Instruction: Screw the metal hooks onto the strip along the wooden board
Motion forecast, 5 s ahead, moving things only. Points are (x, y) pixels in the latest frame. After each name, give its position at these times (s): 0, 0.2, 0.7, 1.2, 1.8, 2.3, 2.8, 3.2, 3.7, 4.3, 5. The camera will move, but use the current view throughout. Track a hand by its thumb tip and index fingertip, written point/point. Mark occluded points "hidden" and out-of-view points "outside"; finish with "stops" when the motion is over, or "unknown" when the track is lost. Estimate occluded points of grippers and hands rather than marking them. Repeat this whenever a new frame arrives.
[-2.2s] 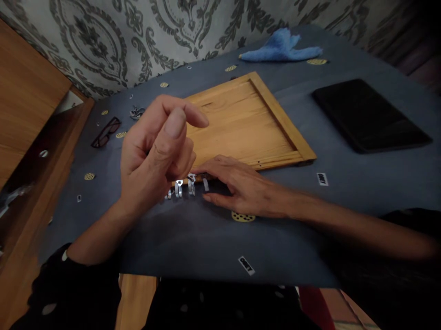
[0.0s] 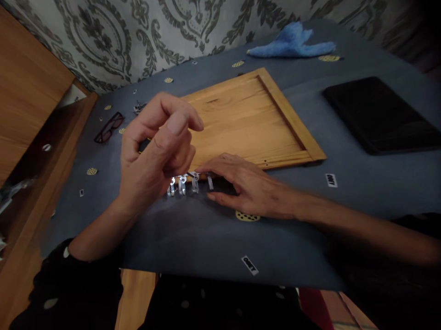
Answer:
yellow and black screwdriver: (181, 168) (180, 168) (175, 165) (171, 161) (170, 160) (168, 155) (167, 155) (168, 156) (171, 153) (175, 149) (181, 157)
left hand: (186, 105)/(201, 132) (185, 102)/(201, 134) (201, 94)/(208, 146) (196, 100)/(211, 126) (191, 107)/(206, 127) (175, 98)/(191, 120) (181, 101)/(194, 122) (182, 96)/(199, 123) unknown

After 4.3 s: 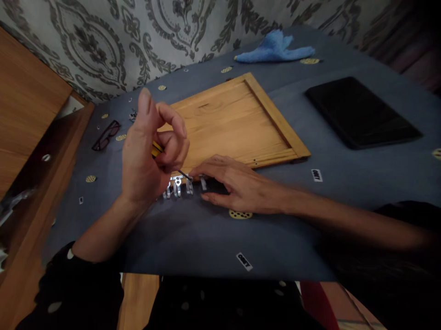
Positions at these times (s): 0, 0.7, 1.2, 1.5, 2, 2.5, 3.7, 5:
yellow and black screwdriver: (162, 154) (167, 161) (163, 160) (160, 159) (171, 171) (160, 157) (160, 159) (170, 158)
left hand: (146, 62)/(182, 138) (158, 86)/(191, 115) (167, 98)/(194, 124) (170, 101)/(195, 128) (165, 89)/(186, 125) (167, 86)/(193, 138) (154, 77)/(184, 128) (171, 76)/(194, 153)

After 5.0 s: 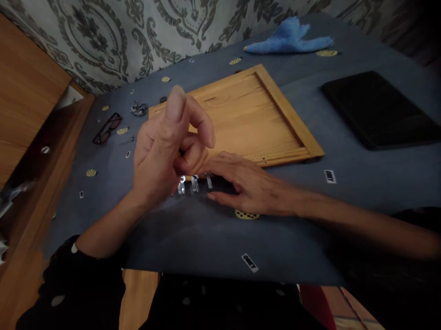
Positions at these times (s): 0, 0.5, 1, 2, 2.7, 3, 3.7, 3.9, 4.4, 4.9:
yellow and black screwdriver: (181, 154) (181, 155) (137, 138) (171, 148) (153, 141) (140, 136) (168, 139) stops

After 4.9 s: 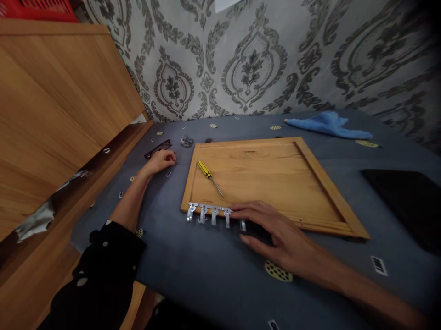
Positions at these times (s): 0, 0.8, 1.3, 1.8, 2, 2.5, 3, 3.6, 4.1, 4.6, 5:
small metal screw: hidden hidden hidden (228, 198) (240, 202) (243, 210) (242, 214) stops
right hand: (240, 233)/(228, 219) (240, 234)/(228, 216) (244, 225)/(228, 209) (251, 215)/(231, 204) (259, 206)/(239, 196) (259, 206)/(241, 199) (256, 213)/(244, 204) (255, 215)/(245, 206) (256, 217)/(245, 207) stops

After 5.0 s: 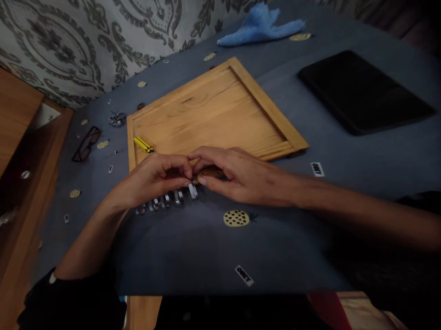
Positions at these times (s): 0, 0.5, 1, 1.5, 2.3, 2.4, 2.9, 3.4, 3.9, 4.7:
left hand: (192, 182)/(189, 184) (193, 181)/(193, 186) (191, 182)/(193, 184) (191, 181)/(193, 184) (144, 138)/(145, 139) (149, 141)/(148, 144) (153, 141)/(153, 143) (151, 139)/(149, 145) (147, 132)/(145, 133) unknown
right hand: (201, 178)/(187, 173) (202, 179)/(185, 173) (202, 179)/(185, 172) (200, 179)/(183, 172) (198, 179)/(181, 166) (198, 179)/(182, 168) (195, 180)/(184, 169) (196, 181)/(185, 174) (194, 182)/(185, 177) (195, 183)/(185, 177)

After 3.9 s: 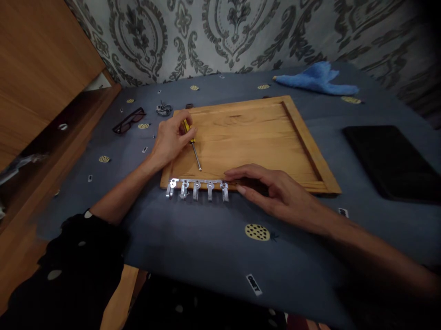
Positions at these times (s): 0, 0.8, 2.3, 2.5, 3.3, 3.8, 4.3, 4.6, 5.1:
yellow and black screwdriver: (191, 139) (237, 92) (248, 139) (248, 140) (248, 139) (248, 140) (245, 141) (235, 145) (229, 145)
left hand: (196, 128)/(192, 128) (230, 80)/(252, 22) (254, 144)/(266, 114) (252, 145)/(267, 115) (255, 146)/(266, 116) (256, 146)/(263, 116) (247, 148)/(254, 119) (238, 150)/(239, 121) (233, 150)/(229, 122)
right hand: (234, 186)/(222, 179) (235, 188)/(223, 180) (234, 189)/(224, 181) (234, 188)/(223, 182) (235, 188)/(223, 182) (235, 188)/(224, 181) (236, 189)/(220, 184) (235, 189)/(219, 187) (236, 189)/(219, 188)

